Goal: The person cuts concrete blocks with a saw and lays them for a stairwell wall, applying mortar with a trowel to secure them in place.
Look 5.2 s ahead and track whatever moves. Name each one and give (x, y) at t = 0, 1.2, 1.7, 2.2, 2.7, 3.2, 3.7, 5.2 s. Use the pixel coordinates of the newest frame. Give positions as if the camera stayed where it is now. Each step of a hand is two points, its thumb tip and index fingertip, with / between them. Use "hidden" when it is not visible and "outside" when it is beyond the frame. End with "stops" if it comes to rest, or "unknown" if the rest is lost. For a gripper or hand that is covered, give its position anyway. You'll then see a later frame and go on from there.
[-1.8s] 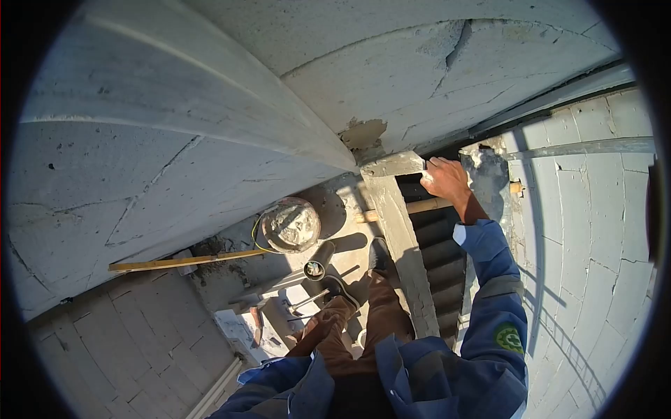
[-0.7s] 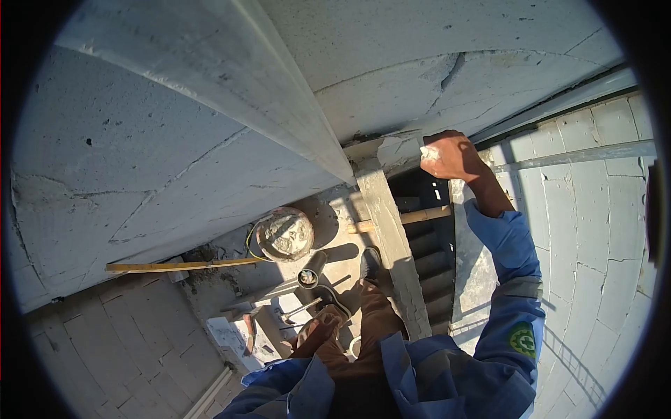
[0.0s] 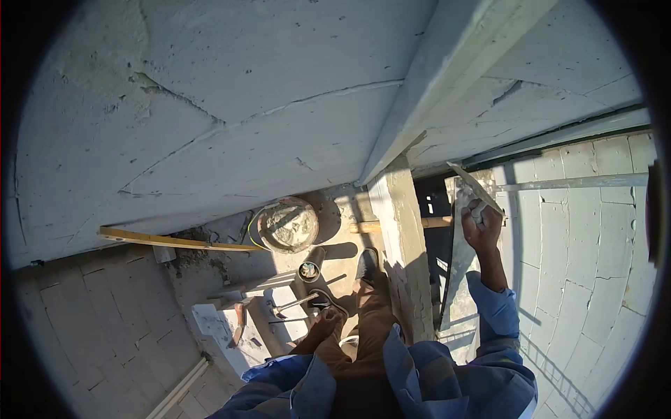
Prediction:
red tape measure: hidden (280, 387) (259, 379) (247, 367) stops
hand saw with wooden handle: hidden (241, 329) (215, 333) stops
large light-grey concrete block: hidden (254, 350) (254, 350) (260, 347) (262, 347) (242, 359) (205, 328) (243, 343)
left hand: (341, 316)/(337, 316) (275, 382)/(284, 395) (254, 376)/(254, 386) (280, 386)/(290, 387) (274, 388)/(285, 388) (233, 407)/(237, 409) (162, 352)/(163, 355) (254, 366)/(236, 370)
right hand: (465, 209)/(469, 206) (242, 319)/(232, 318) (208, 328)/(203, 331) (236, 317)/(239, 306) (246, 313)/(251, 299) (250, 296)/(259, 290) (256, 283)/(272, 278) (245, 335)/(229, 336)

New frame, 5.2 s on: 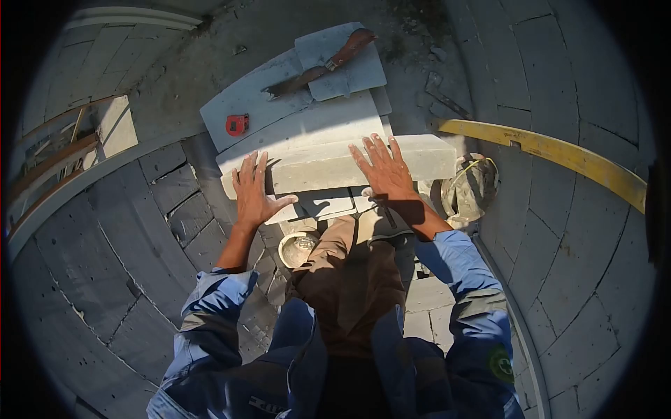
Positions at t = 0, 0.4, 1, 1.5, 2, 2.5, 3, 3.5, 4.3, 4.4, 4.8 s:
large light-grey concrete block: (338, 168) (360, 215) (476, 394) (502, 412) (459, 400) (469, 364) (477, 349) (476, 345) (489, 352) (490, 355) (460, 356)
left hand: (289, 191)/(262, 154) (284, 227)/(290, 188) (443, 405)/(526, 399) outside/(527, 399) (465, 355)/(468, 326) (452, 354)/(464, 348) (459, 339)/(458, 324) (462, 325)/(456, 313) (468, 349)/(464, 334) (467, 352)/(461, 336) (463, 366)/(448, 353)
right hand: (364, 179)/(356, 147) (403, 242)/(394, 211) outside/(489, 408) outside (426, 418)/outside (449, 389)/(451, 396) (460, 378)/(462, 386) (460, 376)/(464, 386) (467, 380)/(467, 384) (468, 382)/(470, 387) (413, 403)/(417, 400)

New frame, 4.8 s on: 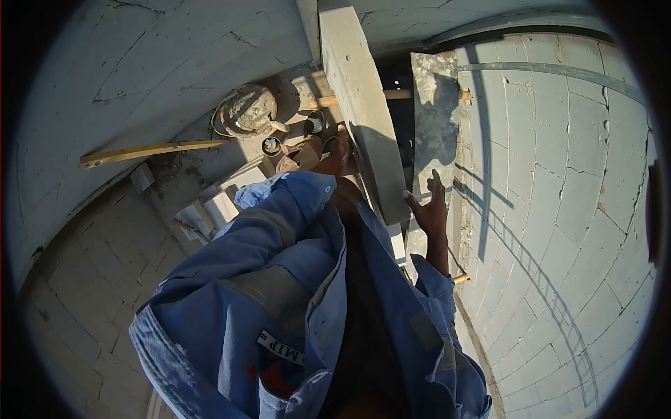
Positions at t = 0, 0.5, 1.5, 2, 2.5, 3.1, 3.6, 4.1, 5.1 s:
large light-grey concrete block: (364, 110) (370, 113) (371, 115) (367, 115) (369, 115) (369, 124) (372, 127) (371, 130) (357, 119)
left hand: (350, 120)/(357, 130) (356, 143)/(373, 151) (344, 129)/(358, 137) (335, 107)/(346, 116) (369, 55)/(344, 66) (359, 51)/(344, 64) (363, 55)/(353, 64) (363, 55)/(358, 63) unknown
right hand: (402, 195)/(436, 172) (377, 219)/(413, 187) (382, 217)/(412, 193) (381, 214)/(412, 187) (419, 212)/(390, 200) (404, 202)/(391, 185) (401, 202)/(393, 184) (400, 199)/(393, 185) (379, 193)/(395, 188)

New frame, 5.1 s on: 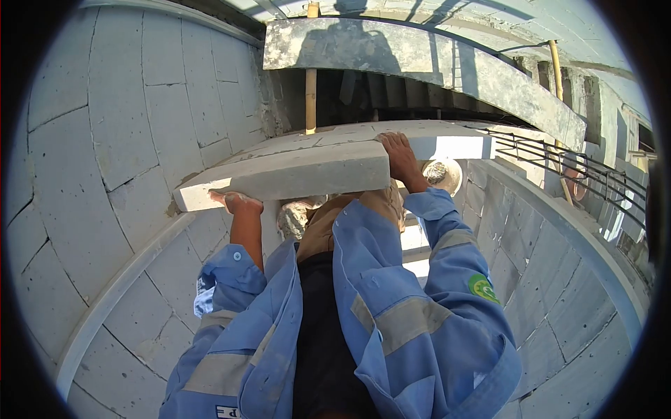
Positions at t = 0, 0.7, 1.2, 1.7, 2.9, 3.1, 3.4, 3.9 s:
large light-grey concrete block: (285, 175) (281, 177) (289, 173) (287, 163) (365, 161) (369, 166) (373, 180) (385, 183)
claw hammer: (371, 242) (371, 242) (371, 242) (371, 242) (371, 242) (371, 242) (367, 235) (395, 263)
right hand: (380, 157)/(378, 136) (378, 155)/(378, 138) (387, 160)/(393, 136) (401, 247)/(405, 252) (360, 285)/(355, 286) (370, 269)/(364, 270) (372, 236)/(362, 233) (395, 260)/(390, 260)

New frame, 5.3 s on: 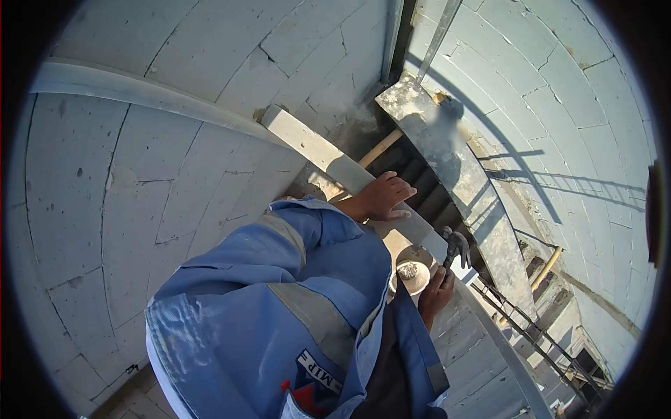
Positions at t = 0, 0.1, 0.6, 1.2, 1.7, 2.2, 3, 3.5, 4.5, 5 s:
large light-grey concrete block: (346, 170) (345, 171) (341, 168) (341, 165) (332, 161) (323, 158) (358, 178) (358, 176) (330, 157) (333, 162)
claw hammer: (452, 255) (453, 253) (392, 224) (390, 216) (370, 149) (315, 140) (444, 285) (432, 267) (402, 194) (293, 132)
left hand: (407, 216)/(414, 192) (391, 190)/(391, 166) (374, 174)/(364, 157) (374, 173)/(362, 159) (373, 172)/(365, 158) (371, 168)/(363, 160) (369, 209)/(388, 181) (368, 205)/(383, 179) (363, 202)/(375, 183) unknown
right hand: (442, 268)/(438, 272) (442, 268)/(439, 271) (388, 238)/(393, 243) (389, 230)/(394, 236) (374, 168)/(380, 168) (324, 148)/(336, 146) (452, 282)/(441, 282) (434, 270)/(421, 274) (403, 214)/(403, 211) (298, 138)/(311, 135)

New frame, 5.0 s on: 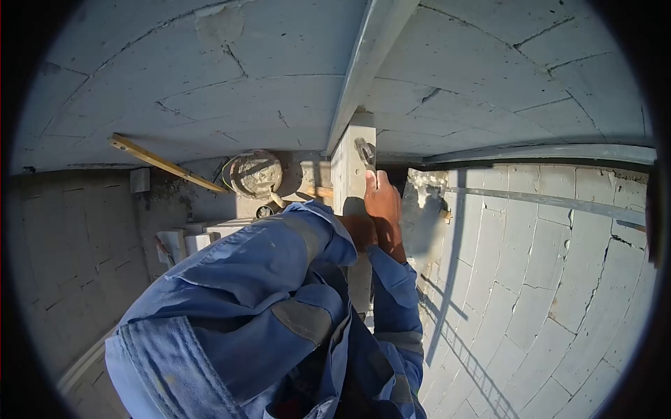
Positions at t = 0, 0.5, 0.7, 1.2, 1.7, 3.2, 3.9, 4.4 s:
large light-grey concrete block: (359, 204) (357, 208) (361, 219) (363, 232) (363, 245) (363, 238) (362, 220) (360, 213)
claw hammer: (368, 160) (401, 245) (378, 294) (344, 288) (334, 334) (344, 300) (351, 244) (358, 221)
right hand: (371, 173)/(377, 178) (394, 261)/(391, 262) (368, 308)/(365, 310) (336, 297)/(332, 301) (327, 335)/(317, 327) (333, 309)/(328, 310) (344, 261)/(347, 264) (354, 239)/(359, 243)

